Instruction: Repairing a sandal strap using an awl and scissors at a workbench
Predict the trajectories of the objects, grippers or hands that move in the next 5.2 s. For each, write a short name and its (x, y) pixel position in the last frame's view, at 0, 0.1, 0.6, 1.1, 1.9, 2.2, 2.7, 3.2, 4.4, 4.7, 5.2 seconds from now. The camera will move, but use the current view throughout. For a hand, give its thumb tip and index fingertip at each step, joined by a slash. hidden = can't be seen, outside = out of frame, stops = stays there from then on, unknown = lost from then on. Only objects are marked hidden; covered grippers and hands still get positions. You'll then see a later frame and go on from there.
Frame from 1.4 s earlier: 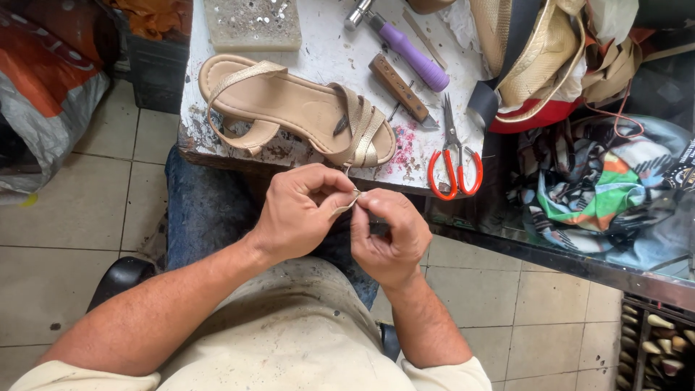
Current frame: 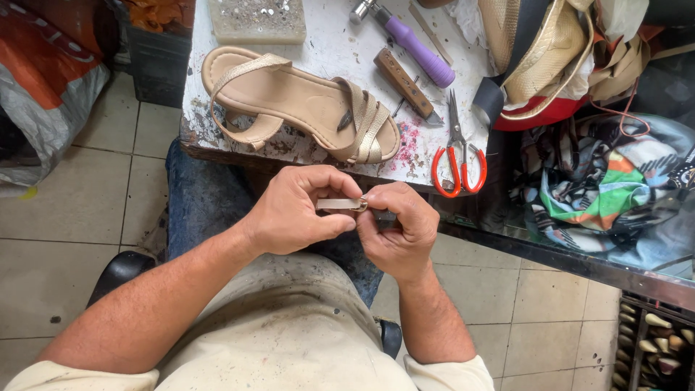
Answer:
short beige strap with metal buckle: (342, 204) (342, 204) (339, 197) (327, 200) (332, 199) (321, 202) (328, 201) (332, 199) (329, 200) (332, 203) (350, 203)
left hand: (354, 222)/(358, 198) (356, 216)/(357, 194) (351, 201)/(352, 187) (343, 200)/(353, 197) (342, 205)/(353, 193) (332, 205)/(350, 194) (337, 204)/(346, 197) (338, 201)/(348, 193) (338, 203)/(349, 199) (350, 211)/(355, 208) (335, 208)/(333, 203)
right hand: (359, 198)/(368, 200) (361, 196)/(367, 199) (356, 196)/(366, 197) (348, 207)/(334, 196) (350, 200)/(346, 184) (335, 207)/(315, 189) (358, 198)/(346, 206) (352, 189)/(356, 199) (357, 199)/(351, 196) (354, 207)/(361, 190) (350, 210)/(371, 195)

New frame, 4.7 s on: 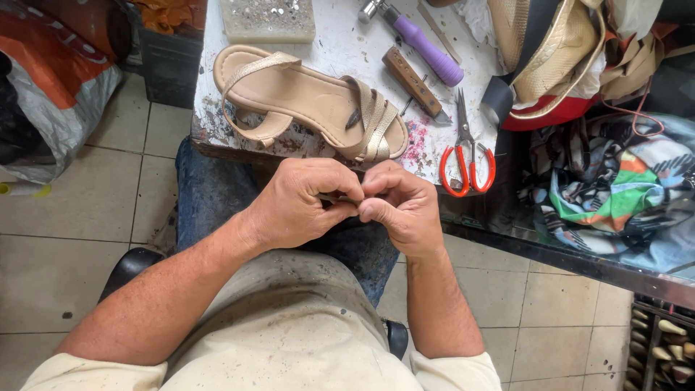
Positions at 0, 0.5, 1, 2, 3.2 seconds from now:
short beige strap with metal buckle: (341, 199) (358, 198) (356, 201) (389, 165) (390, 176)
left hand: (358, 207)/(364, 203) (344, 204)/(342, 199) (345, 203)/(344, 197) (385, 186)/(383, 172) (377, 178)/(386, 180)
right hand: (362, 203)/(369, 186) (358, 205)/(379, 191) (356, 211)/(374, 197) (387, 177)/(408, 181) (404, 179)/(415, 182)

